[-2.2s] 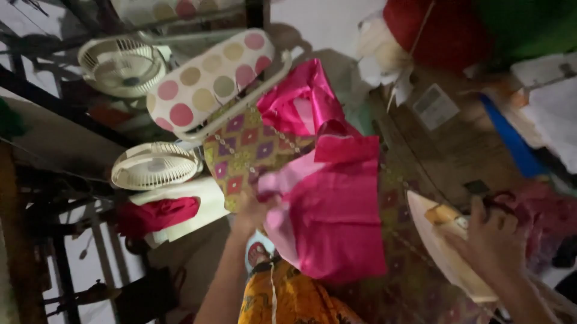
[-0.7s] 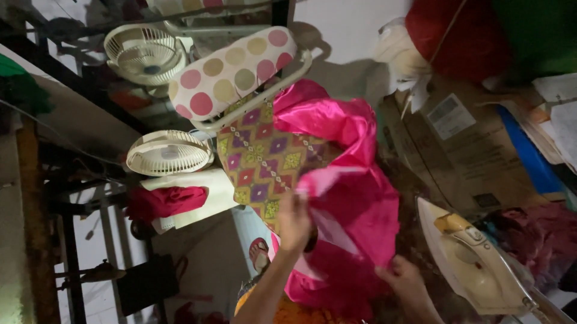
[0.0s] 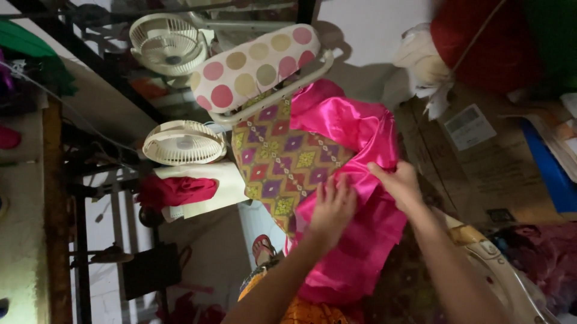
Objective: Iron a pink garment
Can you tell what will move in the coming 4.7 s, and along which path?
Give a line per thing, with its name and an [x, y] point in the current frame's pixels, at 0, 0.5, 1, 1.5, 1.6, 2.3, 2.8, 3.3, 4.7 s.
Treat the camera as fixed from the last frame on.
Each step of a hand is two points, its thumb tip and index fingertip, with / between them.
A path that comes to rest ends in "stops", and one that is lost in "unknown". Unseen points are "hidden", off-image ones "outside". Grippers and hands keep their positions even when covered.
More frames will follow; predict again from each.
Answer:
pink satin garment: [361, 193] [363, 201] [366, 206] [368, 207] [367, 209] [365, 200] [366, 193] [359, 186] [359, 186]
white and yellow clothes iron: [487, 265] [487, 265] [487, 265] [466, 282] [440, 272] [368, 240] [356, 229] [346, 219] [309, 197]
left hand: [348, 199]/[354, 188] [309, 178]/[307, 173] [297, 187]/[310, 174] [295, 190]/[304, 179] [293, 191]/[305, 180] [290, 194]/[294, 188] [286, 185]/[287, 181] [258, 180]/[258, 177] [253, 185]/[255, 185]
right hand: [369, 167]/[379, 166] [408, 185]/[425, 174] [400, 259]/[393, 267] [450, 277]/[465, 254] [440, 276]/[410, 255] [337, 235]/[349, 222] [325, 223]/[337, 211] [316, 215]/[324, 200] [292, 189]/[301, 171]

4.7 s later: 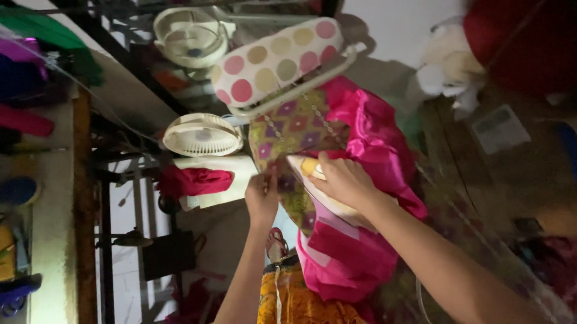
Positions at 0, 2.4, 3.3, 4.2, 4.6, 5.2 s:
pink satin garment: [374, 176] [472, 218] [357, 217] [394, 210] [411, 225] [411, 225]
white and yellow clothes iron: [332, 187] [567, 313] [567, 313] [567, 313] [562, 304] [549, 310]
left hand: [273, 176]/[275, 177] outside/[429, 319] [310, 196]/[316, 171] [339, 213]/[334, 171] [365, 210]/[383, 190] [398, 237]/[415, 185]
right hand: [312, 181]/[322, 165] [397, 146]/[385, 122] [385, 214]/[403, 200] [389, 291]/[382, 261] [478, 279]/[491, 260] [499, 285]/[507, 263]

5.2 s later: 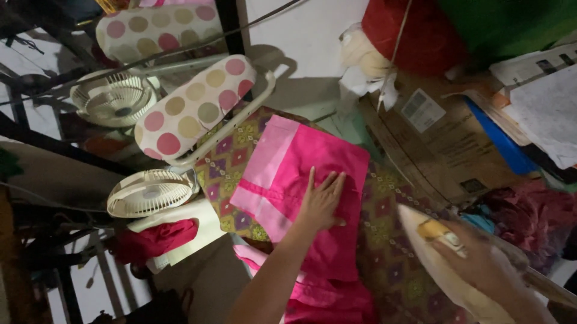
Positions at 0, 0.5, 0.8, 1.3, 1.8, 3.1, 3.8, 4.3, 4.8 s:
pink satin garment: [320, 225] [320, 225] [307, 226] [310, 227] [314, 241] [307, 232] [300, 233] [301, 240] [303, 234]
white and yellow clothes iron: [451, 259] [387, 229] [368, 224] [379, 232] [370, 228] [326, 208] [362, 240] [312, 229] [281, 208]
left hand: [347, 228]/[346, 175] [332, 218]/[330, 175] [270, 178]/[246, 158] [287, 176]/[281, 167] [296, 189]/[302, 176] [254, 199]/[251, 203] [248, 191]/[245, 196] [248, 194]/[244, 195] [237, 204]/[234, 204]
right hand: [435, 245]/[439, 222] [367, 227]/[369, 208] [352, 223]/[353, 204] [361, 230]/[367, 215] [354, 232]/[358, 211] [312, 203]/[321, 190] [352, 240]/[345, 222] [296, 228]/[303, 213] [268, 203]/[279, 189]

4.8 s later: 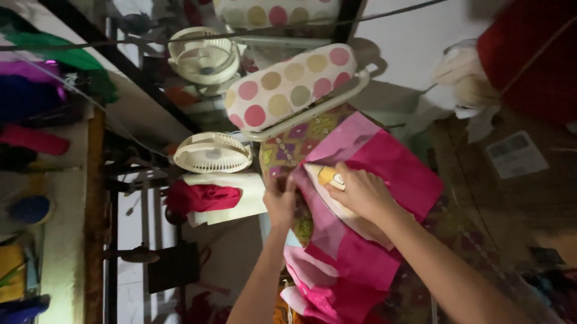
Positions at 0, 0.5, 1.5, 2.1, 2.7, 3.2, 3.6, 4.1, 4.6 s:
pink satin garment: [353, 229] [350, 228] [357, 217] [359, 215] [359, 220] [361, 213] [355, 207] [356, 210] [374, 194]
white and yellow clothes iron: [344, 198] [327, 192] [422, 261] [428, 224] [435, 216] [544, 307] [549, 306] stops
left hand: [291, 180]/[288, 180] [295, 186]/[292, 182] [298, 169]/[293, 171] [304, 169]/[295, 171] [301, 169]/[292, 170] [310, 257]/[306, 238] [308, 244]/[306, 242] [339, 212]/[333, 204] [335, 197]/[335, 190]
right hand: [327, 190]/[340, 179] [321, 183]/[333, 172] [429, 277]/[399, 257] [384, 229]/[394, 214] [379, 205]/[392, 196] [489, 286]/[524, 278] [409, 191]/[426, 184] [396, 170]/[412, 163] [448, 128]/[459, 124]

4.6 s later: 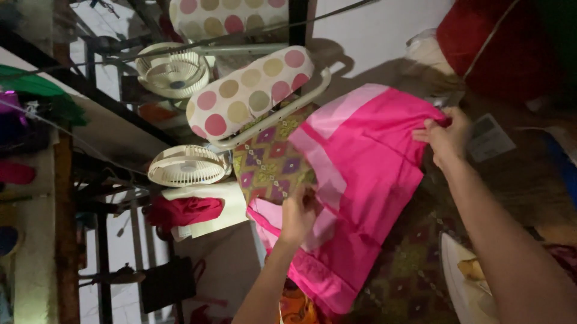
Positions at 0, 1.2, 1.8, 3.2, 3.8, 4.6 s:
pink satin garment: [353, 193] [345, 204] stops
white and yellow clothes iron: [469, 283] [469, 283] [469, 283] [494, 302] [431, 290] [414, 272]
left hand: [317, 200]/[316, 193] [337, 226]/[349, 213] [346, 234]/[354, 221] [369, 253]/[378, 228] [356, 234]/[365, 217] [330, 194]/[330, 191]
right hand: [421, 122]/[431, 117] [356, 218]/[358, 214] [363, 218]/[363, 216] [483, 288]/[494, 261] [405, 274]/[411, 253] [375, 246]/[381, 233]

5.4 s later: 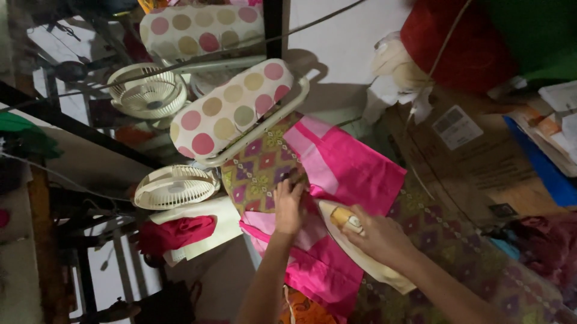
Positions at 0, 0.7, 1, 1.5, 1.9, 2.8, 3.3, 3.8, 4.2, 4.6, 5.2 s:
pink satin garment: [325, 200] [325, 200] [325, 200] [325, 200] [325, 200] [325, 200] [325, 200] [327, 205] [317, 204] [338, 192] [341, 208]
white and yellow clothes iron: [362, 241] [338, 225] [349, 230] [359, 231] [331, 212] [358, 208] [353, 220] [461, 267] [471, 266] stops
left hand: [299, 201]/[305, 188] [270, 206]/[272, 193] [271, 206]/[272, 195] [265, 218]/[248, 204] [266, 218]/[246, 200] [288, 228]/[285, 210] [287, 226]/[281, 207] [251, 224]/[249, 213] [253, 224]/[249, 221] [285, 173]/[281, 173] [287, 173]/[278, 175]
right hand: [343, 232]/[348, 221] [320, 221]/[326, 204] [333, 226]/[337, 208] [346, 230]/[349, 208] [320, 201]/[324, 186] [348, 208]/[339, 187] [344, 220]/[339, 199] [441, 250]/[455, 229] [374, 172]/[386, 174] [441, 134]/[447, 131] [438, 270]/[448, 260]

